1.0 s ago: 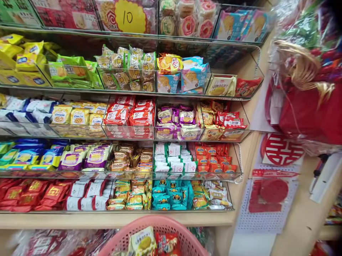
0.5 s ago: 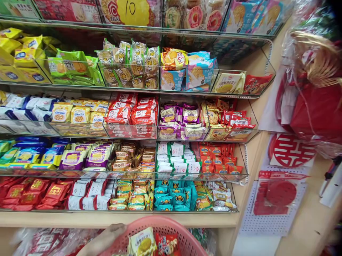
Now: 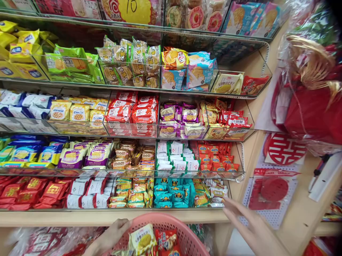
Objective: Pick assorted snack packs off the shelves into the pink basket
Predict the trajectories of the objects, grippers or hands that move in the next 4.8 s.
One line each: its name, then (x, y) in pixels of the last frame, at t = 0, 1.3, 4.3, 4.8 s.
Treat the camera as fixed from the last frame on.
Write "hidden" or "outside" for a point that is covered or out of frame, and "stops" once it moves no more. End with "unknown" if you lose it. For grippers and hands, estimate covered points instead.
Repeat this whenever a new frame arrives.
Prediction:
pink plastic basket: (155, 239) (153, 255) outside outside

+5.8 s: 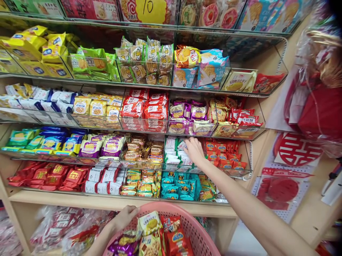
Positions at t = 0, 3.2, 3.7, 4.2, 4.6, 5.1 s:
pink plastic basket: (160, 233) outside (160, 255) (159, 242) (160, 236) (157, 234)

